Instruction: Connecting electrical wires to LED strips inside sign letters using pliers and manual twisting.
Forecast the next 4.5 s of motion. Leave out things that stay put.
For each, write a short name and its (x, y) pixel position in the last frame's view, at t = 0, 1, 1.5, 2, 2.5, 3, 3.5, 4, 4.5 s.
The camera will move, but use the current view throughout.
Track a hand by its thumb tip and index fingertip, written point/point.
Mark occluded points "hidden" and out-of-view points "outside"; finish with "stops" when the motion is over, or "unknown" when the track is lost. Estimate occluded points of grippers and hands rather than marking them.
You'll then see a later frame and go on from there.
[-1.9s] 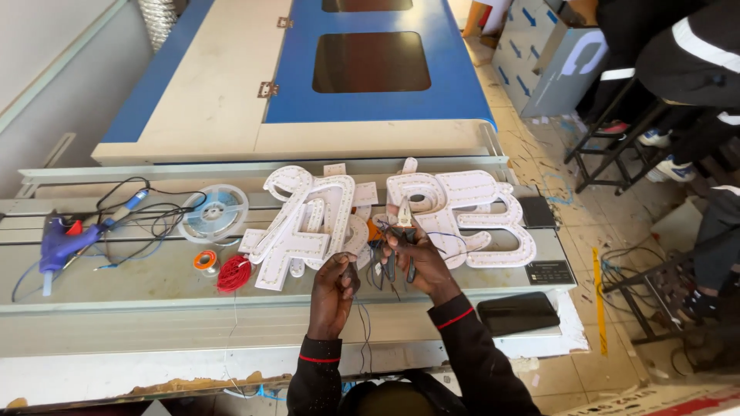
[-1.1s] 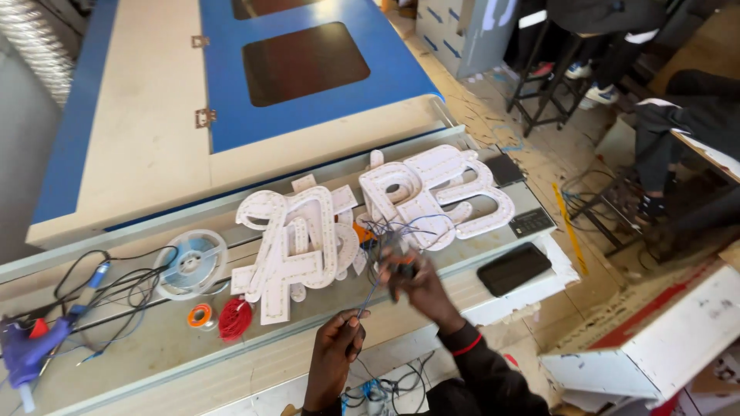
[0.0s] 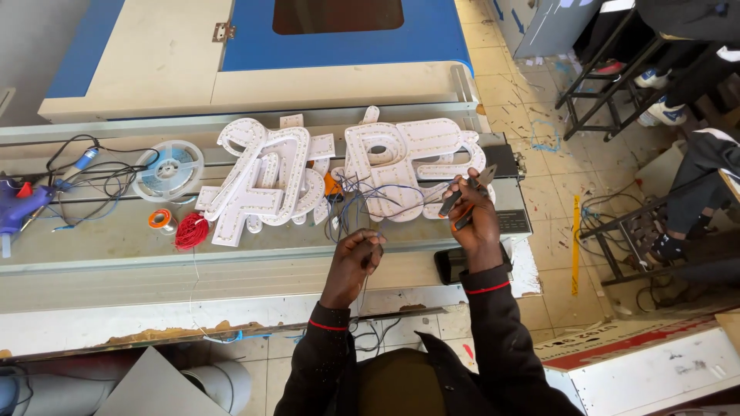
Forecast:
orange and black pliers: (472, 194) (373, 241) (363, 236) (374, 241) (357, 220) (349, 188) (361, 188) (381, 215) (414, 215)
black electrical cable: (361, 303) (335, 282) (333, 297) (338, 303) (337, 280) (328, 270) (330, 271) (346, 281) (374, 278)
left hand: (375, 240)/(384, 239) (318, 218)/(328, 208) (348, 232)/(330, 190) (360, 235)/(352, 204) (339, 214)/(349, 222) (316, 221)/(319, 227) (319, 219)/(330, 223) (362, 233)/(370, 238) (391, 225)/(396, 234)
right hand: (460, 183)/(468, 172) (361, 253)/(358, 233) (354, 253)/(361, 227) (373, 257)/(366, 241) (352, 234)/(353, 220) (362, 195)/(352, 182) (376, 200)/(376, 201) (354, 234)/(353, 220) (395, 221)/(391, 212)

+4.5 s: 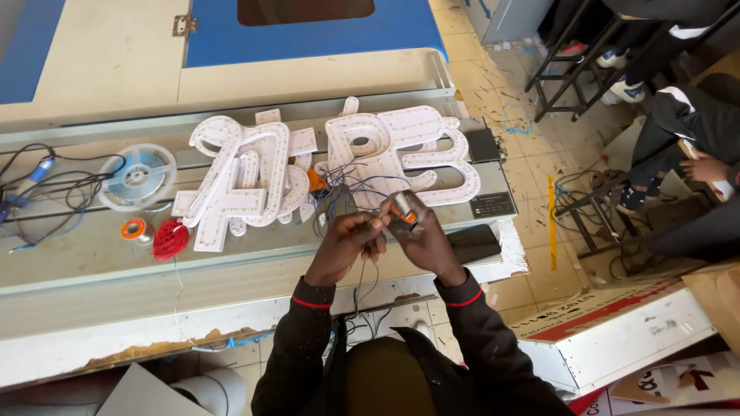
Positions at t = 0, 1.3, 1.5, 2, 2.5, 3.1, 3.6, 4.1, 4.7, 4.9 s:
orange and black pliers: (404, 211) (436, 166) (439, 168) (442, 166) (426, 188) (349, 236) (342, 230) (341, 228) (340, 191) (337, 188)
black electrical cable: (368, 277) (336, 295) (336, 295) (336, 296) (330, 289) (327, 301) (323, 308) (313, 291) (304, 291) (297, 295)
left hand: (381, 223)/(386, 231) (353, 234)/(368, 223) (347, 236)/(356, 226) (341, 245)/(352, 242) (310, 228)/(317, 227) (319, 223)/(331, 225) (334, 234)/(330, 247) (325, 225)/(330, 233) (293, 238)/(295, 241) (276, 238)/(280, 240)
right hand: (384, 219)/(381, 210) (413, 160)/(424, 148) (422, 161)/(432, 151) (421, 158)/(433, 147) (419, 179)/(428, 165) (348, 249)/(347, 224) (338, 248)/(339, 215) (335, 239)/(332, 219) (349, 205)/(343, 191) (348, 198)/(331, 183)

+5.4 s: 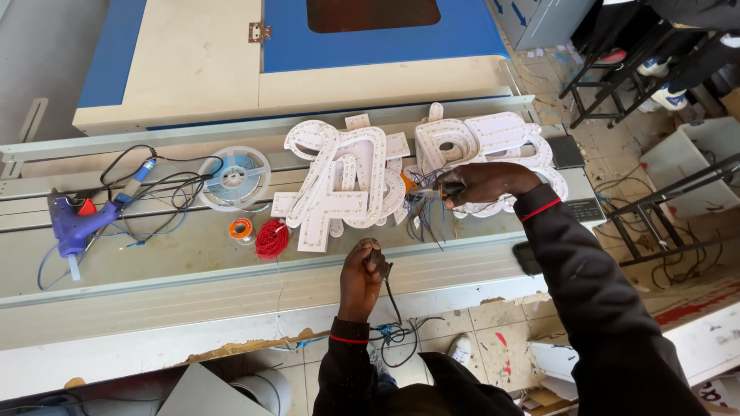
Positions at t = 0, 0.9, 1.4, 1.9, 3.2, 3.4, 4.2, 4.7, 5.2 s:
orange and black pliers: (445, 188) (438, 249) (456, 273) (453, 280) (460, 269) (477, 279) (477, 279) (473, 272) (477, 291)
black electrical cable: (393, 303) (399, 329) (427, 345) (429, 319) (440, 345) (455, 357) (419, 349) (409, 360) (421, 349)
left hand: (370, 248)/(375, 248) (381, 281)/(386, 282) (403, 296)/(409, 295) (432, 266)/(440, 266) (424, 297)/(436, 298) (429, 298)/(443, 296) (400, 300)/(410, 299) (386, 308)/(386, 307) (406, 280)/(417, 289)
right hand: (446, 206)/(446, 201) (443, 263)/(445, 251) (465, 286)/(453, 269) (465, 294)/(461, 279) (457, 285)/(457, 256) (463, 304)/(451, 288) (420, 318)/(415, 324) (439, 294)/(445, 255) (472, 310)/(458, 297)

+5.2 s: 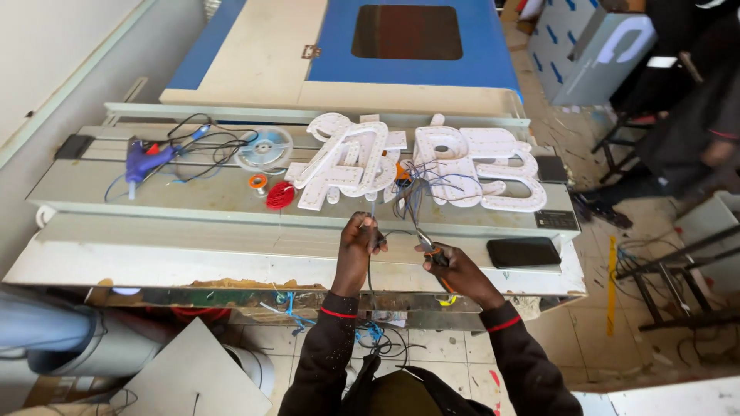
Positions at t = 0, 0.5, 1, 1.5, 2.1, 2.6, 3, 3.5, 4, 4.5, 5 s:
orange and black pliers: (435, 254) (439, 248) (427, 240) (412, 252) (366, 223) (386, 237) (425, 214) (439, 155) (482, 165) (474, 234) (475, 247)
black electrical cable: (370, 277) (395, 265) (403, 268) (380, 263) (335, 248) (342, 264) (388, 256) (425, 215) (433, 234) (442, 241) (392, 223)
left hand: (368, 218)/(376, 226) (393, 216)/(401, 223) (391, 218)/(391, 223) (362, 201)/(371, 200) (283, 186)/(308, 174) (330, 195)/(344, 196) (391, 196)/(400, 204) (428, 161)/(433, 164) (387, 230)/(390, 236) (436, 267)/(443, 242) (384, 241)/(381, 234)
right hand: (428, 269)/(419, 259) (441, 260)/(433, 237) (439, 255)/(432, 235) (407, 265)/(407, 248) (359, 236)/(353, 229) (375, 256)/(372, 247) (421, 227)/(426, 209) (437, 165)/(444, 155) (470, 172)/(476, 178) (468, 213)/(450, 212) (465, 224)/(442, 234)

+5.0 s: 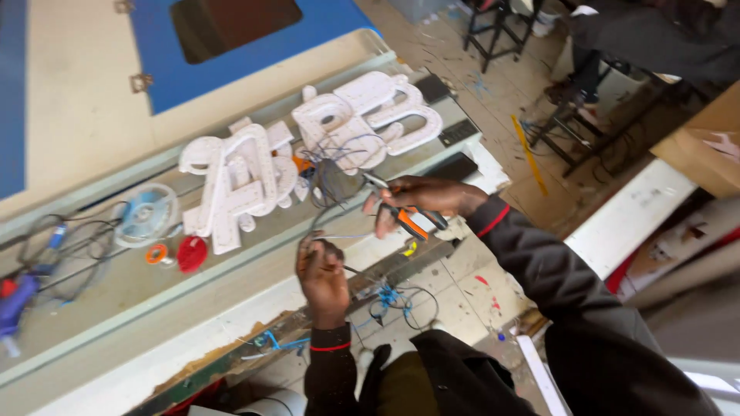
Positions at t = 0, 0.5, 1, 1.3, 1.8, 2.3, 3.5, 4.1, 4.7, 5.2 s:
orange and black pliers: (399, 208) (397, 219) (398, 214) (447, 228) (403, 244) (363, 246) (427, 147) (361, 224) (374, 188) (370, 253)
black electrical cable: (317, 222) (279, 233) (306, 224) (324, 228) (343, 220) (352, 224) (348, 232) (318, 193) (343, 228) (359, 295)
tangle of blue plastic strips: (387, 297) (387, 297) (387, 297) (387, 297) (387, 297) (387, 297) (387, 297) (330, 313) stops
left hand: (319, 243)/(313, 238) (295, 254)/(295, 251) (318, 247)/(320, 241) (331, 247)/(319, 238) (323, 233)/(328, 228) (330, 243)/(335, 244) (348, 287)/(355, 297) (315, 229)/(350, 225) (336, 297)/(339, 288) (295, 276)/(315, 273)
right hand: (378, 193)/(366, 211) (383, 201)/(366, 219) (396, 177)/(369, 194) (447, 214)/(430, 200) (396, 255)/(389, 249) (360, 260)/(353, 235) (436, 137)/(422, 129) (346, 235)/(338, 225) (359, 185)/(353, 171) (359, 280)/(351, 261)

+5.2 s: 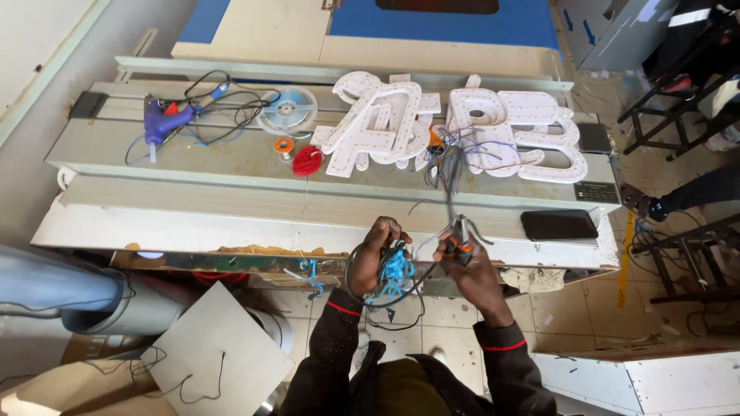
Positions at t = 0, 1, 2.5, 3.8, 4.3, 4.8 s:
orange and black pliers: (461, 243) (436, 244) (421, 236) (486, 259) (452, 276) (545, 255)
black electrical cable: (428, 272) (387, 199) (368, 221) (438, 244) (436, 238) (481, 313)
tangle of blue plastic strips: (395, 270) (403, 268) (401, 273) (383, 230) (425, 262) (372, 270)
left hand: (384, 223)/(398, 232) (381, 218)/(400, 201) (399, 217)/(411, 202) (349, 215)/(361, 207) (410, 220)/(412, 208) (430, 237)/(425, 239)
right hand: (437, 259)/(439, 239) (407, 253)/(416, 239) (398, 253)/(407, 237) (469, 262)/(472, 253) (432, 279)/(438, 265) (518, 255)/(527, 248)

